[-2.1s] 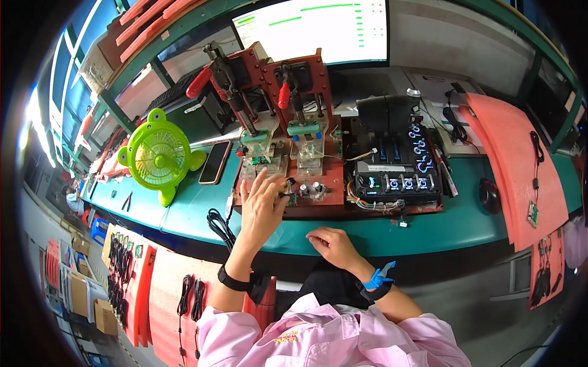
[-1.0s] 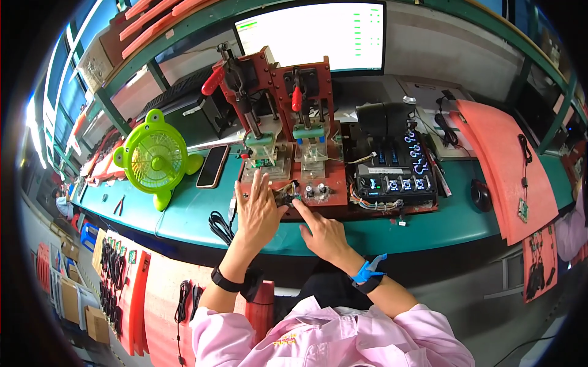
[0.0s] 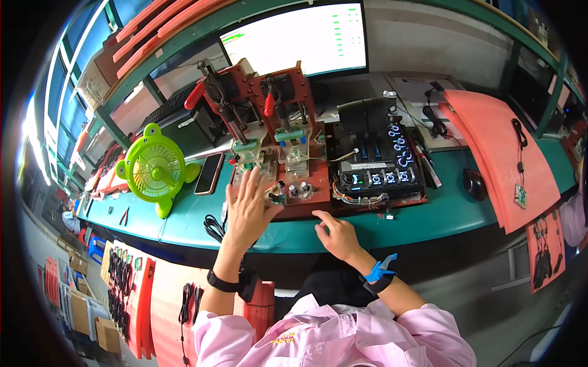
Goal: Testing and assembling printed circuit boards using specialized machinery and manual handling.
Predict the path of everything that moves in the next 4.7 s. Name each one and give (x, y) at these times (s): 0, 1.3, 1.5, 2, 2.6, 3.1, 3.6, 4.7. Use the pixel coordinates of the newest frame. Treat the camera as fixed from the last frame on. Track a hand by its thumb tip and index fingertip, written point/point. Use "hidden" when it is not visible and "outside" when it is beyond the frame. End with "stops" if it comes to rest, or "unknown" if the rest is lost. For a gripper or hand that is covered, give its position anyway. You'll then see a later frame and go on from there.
left hand: (277, 207)/(261, 180) (313, 204)/(308, 185) (311, 206)/(304, 184) unknown
right hand: (317, 229)/(315, 213) (314, 240)/(315, 237) (314, 241)/(315, 238) (314, 241)/(314, 238) (317, 237)/(317, 236) (351, 233)/(353, 229) (347, 184)/(352, 176) (375, 175)/(376, 170)

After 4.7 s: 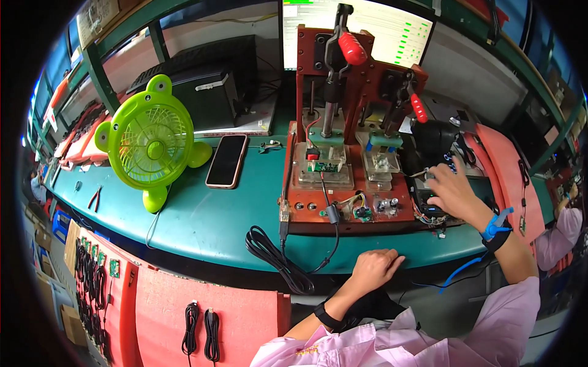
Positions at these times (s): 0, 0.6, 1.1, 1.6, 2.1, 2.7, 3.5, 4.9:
red-handled toggle clamp lever: (352, 49) (352, 49) (352, 49) (352, 49) (352, 49) (352, 49) (352, 49) (312, 28)
left hand: (404, 259)/(389, 263) (397, 261)/(385, 262) (388, 254)/(378, 257) (384, 255)/(376, 258) (383, 253)/(376, 256) (384, 252)/(378, 256) (386, 254)/(376, 258) (323, 3)/(318, 20)
right hand: (436, 195)/(438, 191) (459, 206)/(458, 205) (461, 199)/(461, 191) (453, 190)/(455, 186) (457, 180)/(458, 183) (457, 177)/(457, 175) (453, 195)/(451, 166) (462, 203)/(458, 187)

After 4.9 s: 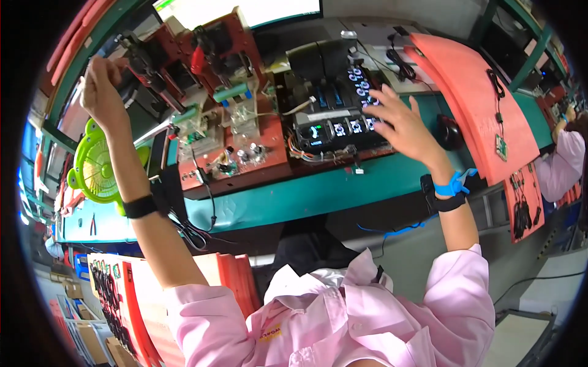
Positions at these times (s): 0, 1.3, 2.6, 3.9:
left hand: (99, 62)/(112, 63) (307, 205)/(298, 210) (309, 207)/(301, 212) (312, 211)/(303, 214)
right hand: (382, 128)/(372, 110) (371, 94)/(371, 90) (365, 78)/(365, 73) (288, 51)/(304, 49)

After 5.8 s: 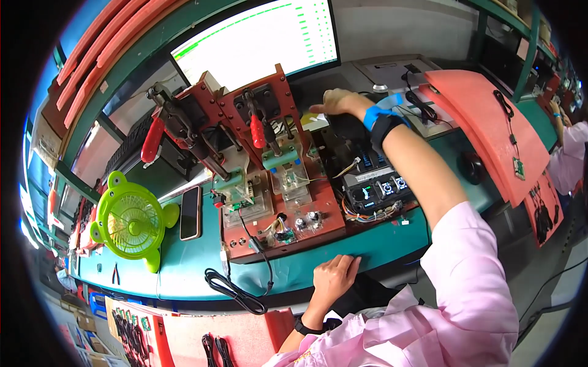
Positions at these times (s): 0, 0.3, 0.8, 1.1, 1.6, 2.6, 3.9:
black computer mouse: (470, 166) (470, 166) (470, 166) (470, 166) (470, 166) (483, 164) (470, 159)
left hand: (357, 260)/(350, 264) (357, 259)/(350, 263) (357, 262)/(350, 265) (357, 262)/(350, 265) (357, 261)/(350, 264) (342, 254)/(337, 258) (345, 255)/(339, 258)
right hand: (312, 106)/(324, 100) (302, 110)/(320, 106) (300, 106)/(318, 105) (303, 111)/(319, 111) (305, 112)/(318, 109) (470, 158)/(475, 150) (462, 158)/(464, 149)

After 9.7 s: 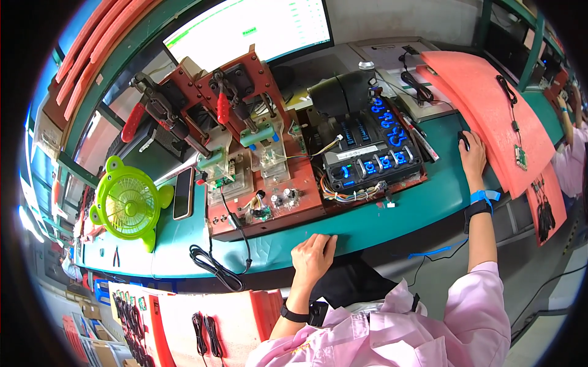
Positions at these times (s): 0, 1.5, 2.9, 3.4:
green circuit board with black USB cable: (221, 183) (224, 178) (237, 159) outside
black computer mouse: (466, 141) (434, 180) hidden hidden
left hand: (333, 237)/(327, 242) (161, 198)/(134, 166) (227, 177)/(225, 157) outside
right hand: (463, 142)/(466, 132) (270, 255)/(266, 252) (275, 254)/(261, 230) (302, 329)/(286, 328)

